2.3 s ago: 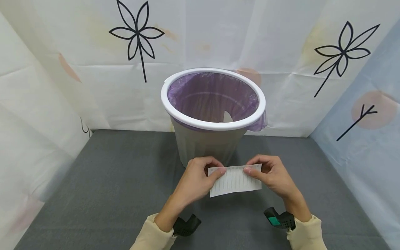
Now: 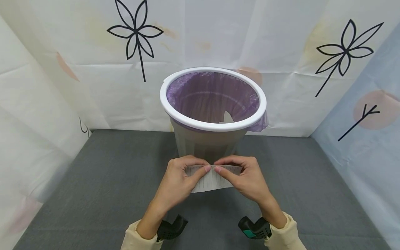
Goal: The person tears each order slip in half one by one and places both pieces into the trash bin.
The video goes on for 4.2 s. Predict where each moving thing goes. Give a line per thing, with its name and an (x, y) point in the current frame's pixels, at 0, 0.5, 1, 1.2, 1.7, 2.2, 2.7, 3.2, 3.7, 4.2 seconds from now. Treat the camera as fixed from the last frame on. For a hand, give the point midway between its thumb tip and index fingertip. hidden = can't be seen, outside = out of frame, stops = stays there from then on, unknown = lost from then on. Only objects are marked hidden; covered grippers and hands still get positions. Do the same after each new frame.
white lined order slip half: (199, 179) (200, 178) (199, 181) (198, 181) (196, 179) (196, 177) (195, 175) (194, 174) (194, 172) (192, 171)
left hand: (210, 169) (210, 171) (209, 170) (209, 169) (208, 167) (206, 165) (203, 164) (202, 162) (200, 161) (198, 159)

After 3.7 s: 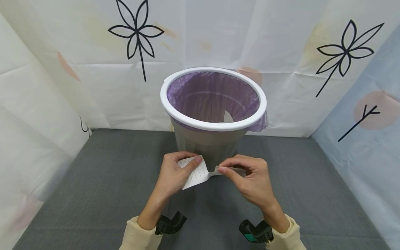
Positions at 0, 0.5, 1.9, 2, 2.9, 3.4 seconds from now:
white lined order slip half: (194, 172) (193, 170) (179, 166) (179, 167) (162, 107) (179, 70)
white lined order slip half: (229, 172) (230, 172) (239, 175) (241, 175) (278, 128) (276, 84)
left hand: (200, 160) (199, 159) (185, 151) (184, 151) (169, 84) (185, 45)
right hand: (219, 171) (220, 172) (235, 165) (238, 164) (282, 105) (277, 57)

